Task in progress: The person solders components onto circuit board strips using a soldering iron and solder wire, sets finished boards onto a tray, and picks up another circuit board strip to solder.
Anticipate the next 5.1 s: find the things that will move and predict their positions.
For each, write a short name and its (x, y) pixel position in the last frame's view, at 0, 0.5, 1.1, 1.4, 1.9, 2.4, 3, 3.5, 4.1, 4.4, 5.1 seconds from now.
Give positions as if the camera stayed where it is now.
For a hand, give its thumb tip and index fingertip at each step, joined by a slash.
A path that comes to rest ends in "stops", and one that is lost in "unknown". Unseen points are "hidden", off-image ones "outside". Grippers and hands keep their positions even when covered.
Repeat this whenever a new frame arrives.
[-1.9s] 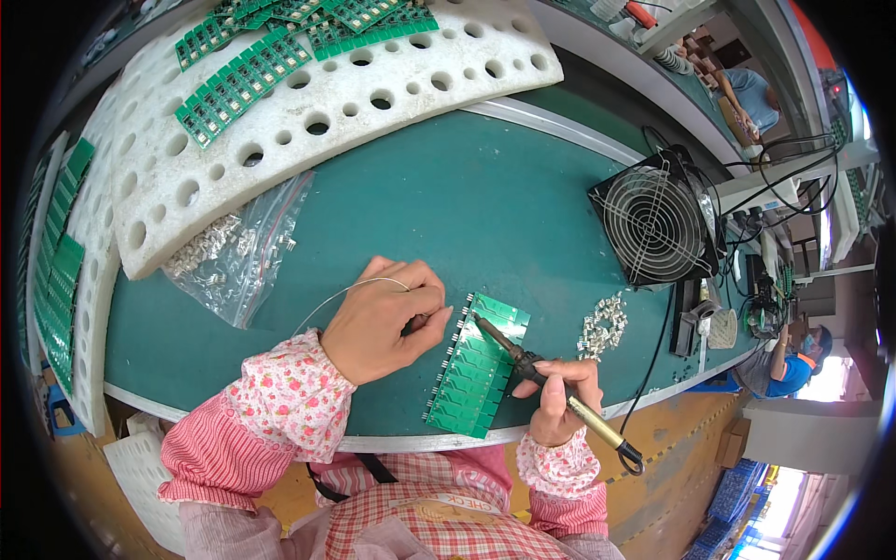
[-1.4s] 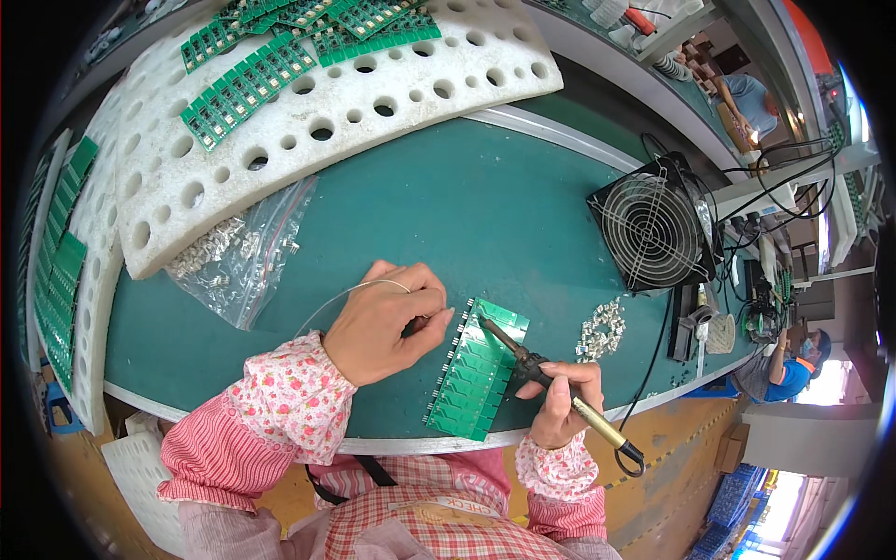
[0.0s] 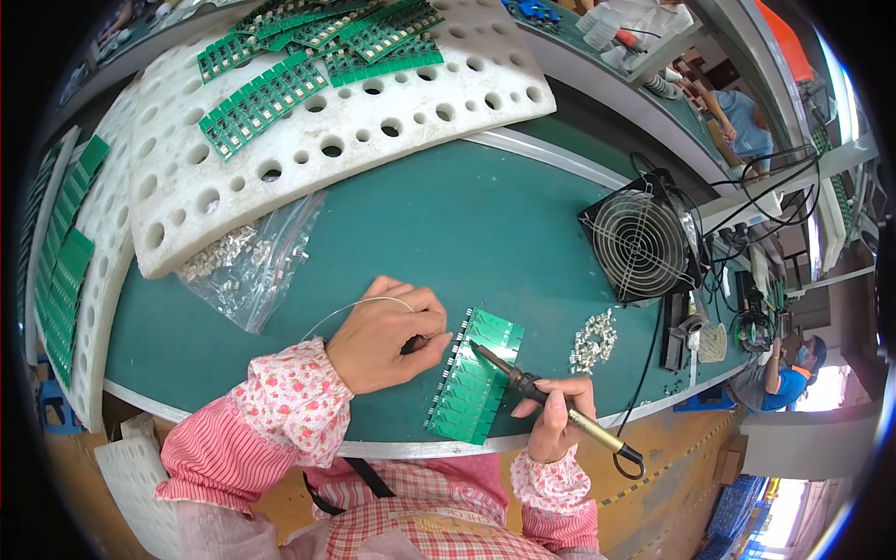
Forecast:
right hand: (552, 392)/(543, 386) (548, 388)/(541, 382) (550, 391)/(541, 385) (547, 386)/(538, 381) (543, 386)/(538, 381) (557, 401)/(545, 396) (547, 393)/(535, 389) (547, 396)/(537, 393) (548, 395)/(536, 391) (543, 394)/(535, 390) (505, 408)/(521, 388)

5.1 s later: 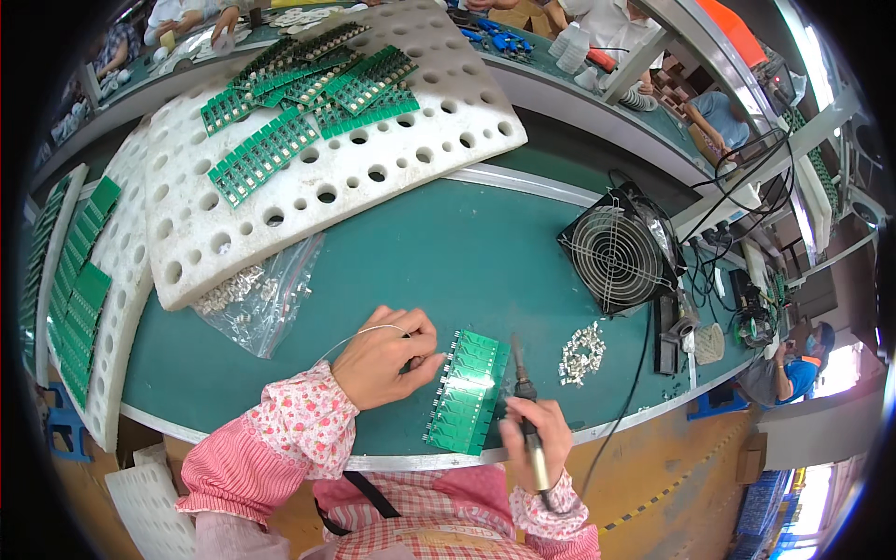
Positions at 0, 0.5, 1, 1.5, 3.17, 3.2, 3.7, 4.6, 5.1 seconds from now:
soldering iron with gold handle: (529, 417) (506, 391) (485, 421) (512, 412) (523, 418) (523, 419) (525, 418) (522, 415) (537, 429)
thin solder wire: (367, 329) (359, 418) (344, 428) (334, 370) (333, 383) stops
green circuit board strip: (466, 392) (459, 385) stops
left hand: (434, 364)/(419, 365) (425, 428)/(422, 425) (405, 444)/(392, 445) (389, 374)/(384, 384) (409, 386)/(400, 391) (409, 386)/(400, 391) (409, 386)/(400, 391) (416, 382)/(406, 385) (403, 384)/(394, 393)
right hand: (500, 421)/(512, 401) (478, 402)/(492, 372) (450, 453)/(459, 438) (474, 425)/(489, 407) (515, 406)/(509, 404) (515, 407)/(508, 404) (520, 409)/(514, 405) (514, 405)/(507, 399) (537, 419)/(528, 416)

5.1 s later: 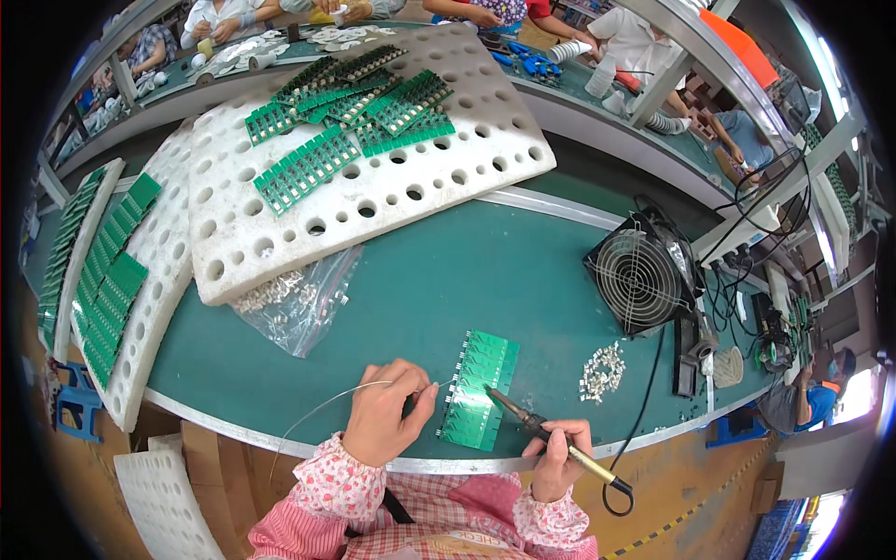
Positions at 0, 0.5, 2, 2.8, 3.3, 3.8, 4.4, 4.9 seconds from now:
soldering iron with gold handle: (554, 440) (540, 438) (539, 435) (540, 434) (540, 444) stops
left hand: (429, 389)/(420, 397) (434, 397)/(425, 401) (441, 396)/(432, 400) (434, 397)/(424, 401) (433, 407)/(422, 411) (436, 404)/(428, 405) stops
right hand: (554, 429)/(547, 426) (541, 426)/(532, 425) (537, 424)/(527, 423) (538, 423)/(528, 422) (540, 433)/(530, 433) (538, 433)/(530, 432) (543, 432)/(531, 431) (535, 431)/(525, 429)

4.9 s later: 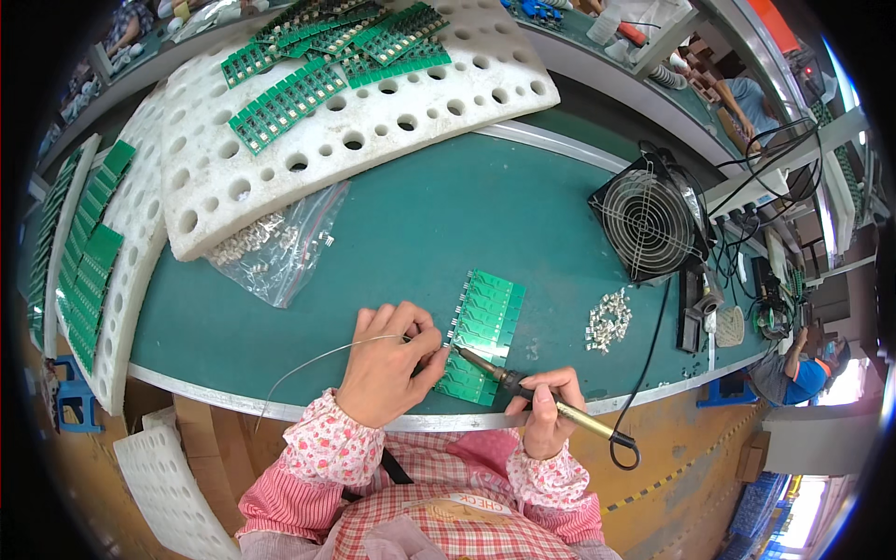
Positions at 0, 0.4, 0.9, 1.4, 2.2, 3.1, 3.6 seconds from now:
soldering iron with gold handle: (540, 396) (548, 396) (540, 407) (536, 410) (534, 409) (500, 408) (547, 409)
thin solder wire: (349, 344) (341, 342) (342, 351) (342, 356) (343, 354) (377, 414) (326, 365)
left hand: (438, 354)/(429, 353) (421, 355)/(410, 358) (429, 364)/(420, 365) (433, 364)/(424, 364) (435, 363)/(428, 360) (448, 420)/(442, 421) (403, 373)/(392, 383)
right hand: (540, 385)/(528, 382) (542, 386)/(532, 382) (538, 395)/(529, 393) (531, 396)/(525, 399) (528, 398)/(521, 399) (474, 420)/(477, 411) (539, 400)/(531, 396)

